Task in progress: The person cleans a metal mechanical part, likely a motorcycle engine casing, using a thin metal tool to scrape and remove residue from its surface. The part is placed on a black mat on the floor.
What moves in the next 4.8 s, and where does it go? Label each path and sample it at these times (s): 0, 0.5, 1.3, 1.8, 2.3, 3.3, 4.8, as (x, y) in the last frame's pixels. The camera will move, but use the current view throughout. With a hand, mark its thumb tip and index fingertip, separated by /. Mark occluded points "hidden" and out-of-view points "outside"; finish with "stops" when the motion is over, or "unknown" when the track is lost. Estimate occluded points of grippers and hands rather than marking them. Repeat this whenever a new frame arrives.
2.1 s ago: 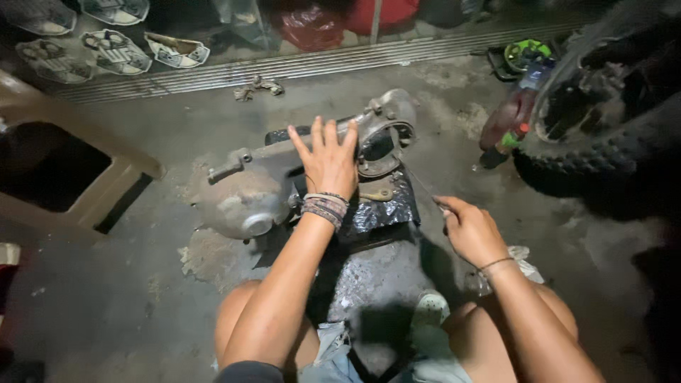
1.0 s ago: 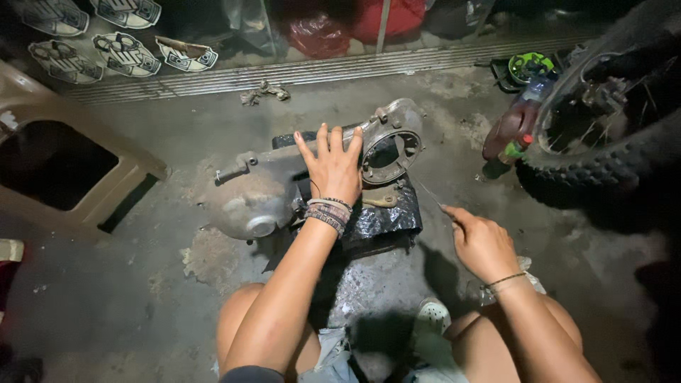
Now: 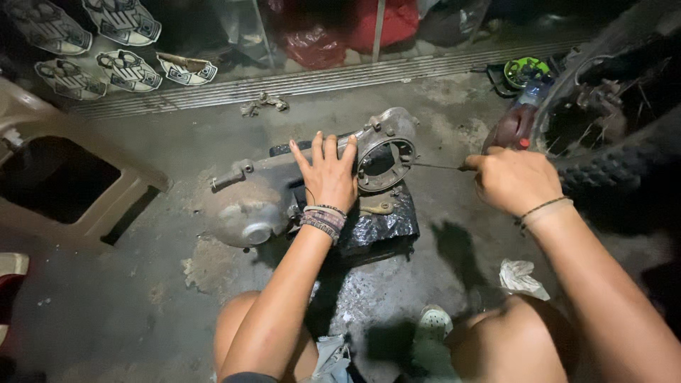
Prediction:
thin metal screwdriver: (458, 167) (452, 191) (441, 206) (418, 220) (423, 210) (415, 219) (399, 221)
right hand: (484, 174)/(474, 175) (469, 202)/(461, 193) (461, 227)/(446, 216) (429, 243)/(419, 221) (438, 237)/(427, 215) (432, 243)/(420, 222) (420, 243)/(406, 225)

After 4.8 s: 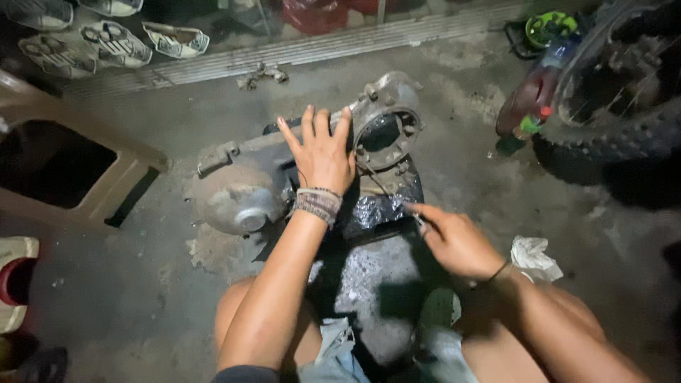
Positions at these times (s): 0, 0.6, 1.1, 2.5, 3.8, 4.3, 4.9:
thin metal screwdriver: (402, 204) (414, 202) (413, 201) (411, 193) (405, 200) (399, 199) (401, 188)
right hand: (425, 228)/(410, 208) (436, 229)/(420, 205) (434, 224)/(418, 201) (424, 206)/(411, 191) (418, 211)/(403, 195) (410, 217)/(399, 195) (412, 209)/(400, 188)

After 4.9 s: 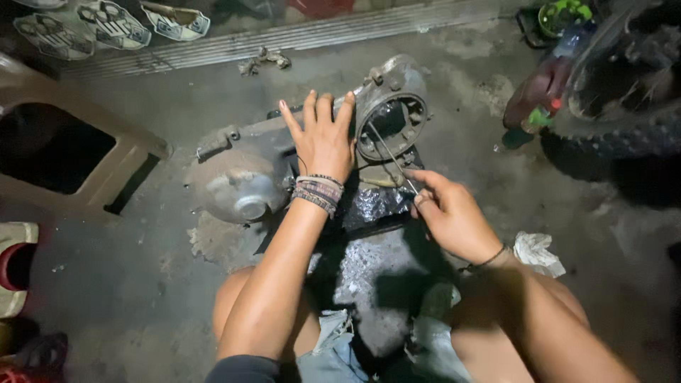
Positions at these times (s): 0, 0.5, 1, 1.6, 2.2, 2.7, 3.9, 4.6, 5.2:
thin metal screwdriver: (406, 179) (408, 175) (390, 191) (405, 181) (422, 186) (410, 193) (421, 177) (440, 166) (436, 161)
right hand: (418, 201)/(406, 179) (419, 192)/(408, 169) (404, 213)/(395, 189) (418, 204)/(405, 182) (432, 204)/(419, 180) (416, 208)/(405, 186) (442, 198)/(425, 176) (457, 185)/(436, 164) (459, 179)/(440, 157)

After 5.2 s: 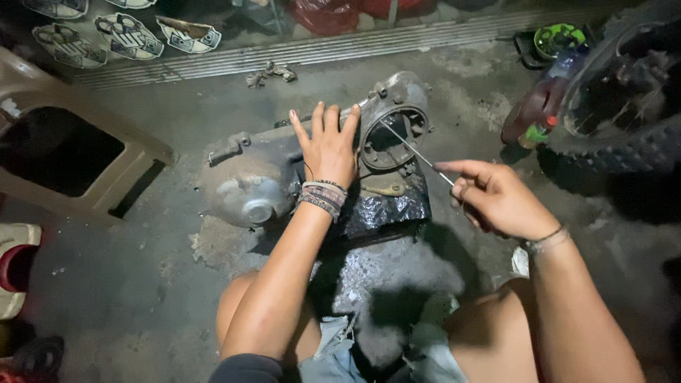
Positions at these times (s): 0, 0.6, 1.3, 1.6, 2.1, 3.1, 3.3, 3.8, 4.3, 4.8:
thin metal screwdriver: (436, 170) (412, 185) (376, 189) (374, 197) (389, 206) (418, 194) (412, 200) (403, 202) (413, 206) (435, 205)
right hand: (458, 188)/(440, 167) (416, 197)/(415, 169) (379, 219)/(379, 189) (378, 232)/(375, 200) (407, 244)/(391, 212) (439, 220)/(421, 197) (433, 223)/(416, 204) (422, 231)/(407, 206) (432, 227)/(417, 207) (455, 224)/(437, 203)

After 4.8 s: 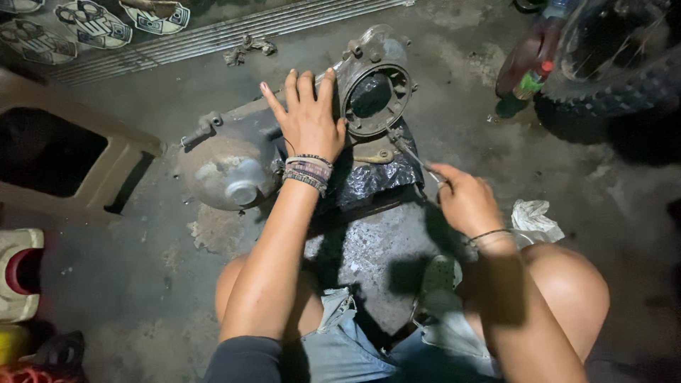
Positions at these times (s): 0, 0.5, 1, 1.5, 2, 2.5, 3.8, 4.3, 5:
thin metal screwdriver: (426, 167) (432, 158) (439, 153) (437, 143) (420, 152) (435, 130) (442, 112) (448, 121) (446, 123)
right hand: (447, 185)/(428, 165) (453, 186)/(440, 164) (456, 175)/(443, 155) (454, 173)/(440, 150) (439, 190)/(423, 157) (454, 163)/(437, 132) (472, 141)/(449, 119) (476, 150)/(452, 130) (469, 145)/(454, 129)

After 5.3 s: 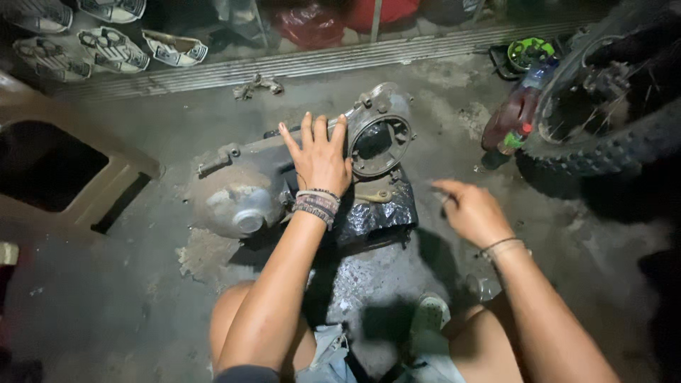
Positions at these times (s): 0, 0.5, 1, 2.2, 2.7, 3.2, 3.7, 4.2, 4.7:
thin metal screwdriver: (433, 188) (441, 172) (444, 177) (447, 178) (442, 168) (451, 170) (450, 170) (443, 164) (448, 168)
right hand: (446, 199)/(431, 185) (465, 198)/(441, 176) (465, 199)/(453, 182) (468, 208)/(451, 183) (465, 195)/(445, 176) (476, 200)/(456, 172) (476, 201)/(456, 171) (467, 192)/(446, 170) (478, 199)/(454, 169)

